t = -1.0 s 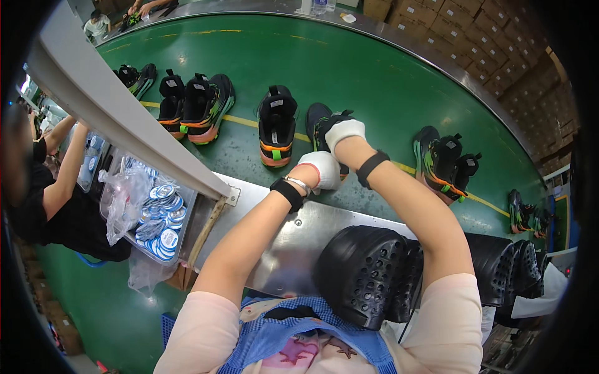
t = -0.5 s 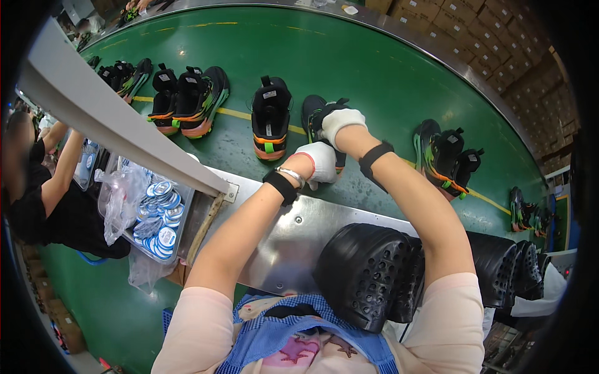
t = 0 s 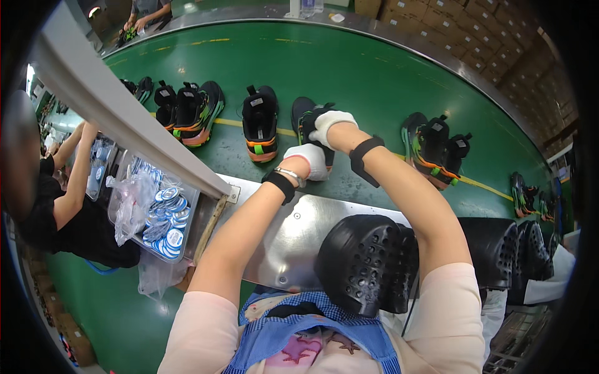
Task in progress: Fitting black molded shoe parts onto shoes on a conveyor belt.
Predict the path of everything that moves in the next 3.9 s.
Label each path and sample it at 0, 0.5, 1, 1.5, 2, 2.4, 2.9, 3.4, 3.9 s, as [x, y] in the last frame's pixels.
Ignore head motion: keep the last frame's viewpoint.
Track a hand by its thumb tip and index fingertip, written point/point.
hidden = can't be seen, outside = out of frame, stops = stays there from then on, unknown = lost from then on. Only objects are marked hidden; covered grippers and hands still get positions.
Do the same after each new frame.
black sneaker with orange and green heel: [310, 126] [298, 123] [296, 122] [296, 118] [303, 126] [291, 121] stops
black sneaker with orange and green heel: [424, 147] [428, 149] [424, 149] [435, 187] [435, 187] [435, 187] [435, 187] [435, 187] [379, 143]
black sneaker with orange and green heel: [453, 158] [457, 157] [443, 155] [427, 159] stops
black perforated molded shoe insert: [360, 264] [360, 264] [360, 264] [360, 264] [367, 257] [386, 228] [378, 142] [404, 168] [376, 148]
left hand: [328, 174]/[312, 174] [284, 152]/[279, 137] [283, 154]/[277, 130] [282, 150]/[273, 128] [321, 168]/[314, 139] [380, 133]/[416, 162] [398, 95]/[386, 90] [379, 167]/[379, 152] [374, 182]/[373, 172]
right hand: [316, 138]/[321, 132] [423, 149]/[429, 152] [411, 170]/[417, 161] [406, 194]/[408, 186] [365, 305]/[379, 278] [399, 306]/[426, 268] [391, 194]/[406, 172] [422, 178]/[426, 182] [387, 155]/[389, 152]

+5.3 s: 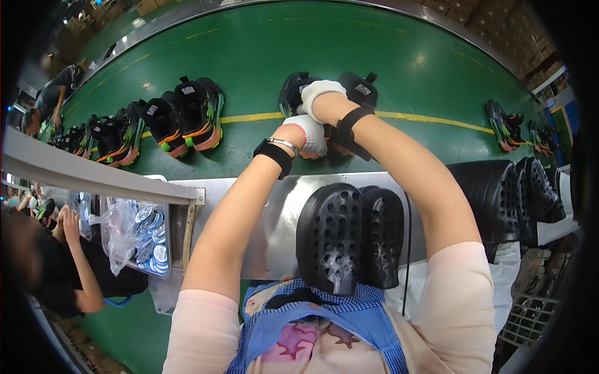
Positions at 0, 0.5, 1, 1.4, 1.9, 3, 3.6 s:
black sneaker with orange and green heel: [354, 108] [354, 108] [354, 108] [354, 108] [354, 108] [339, 106] [338, 106]
black perforated molded shoe insert: [381, 236] [381, 236] [389, 229] [417, 229] [347, 125] [374, 133] hidden
left hand: [322, 154]/[312, 146] [319, 153]/[305, 139] [309, 151]/[307, 123] [350, 141]/[343, 113] [377, 108]/[383, 88] [352, 140]/[352, 127] [351, 147]/[345, 136]
right hand: [300, 110]/[308, 102] [398, 238]/[408, 217] [394, 278]/[402, 245] [430, 275]/[445, 231] [402, 197]/[402, 141] [396, 135]/[410, 145] [336, 113]/[345, 112]

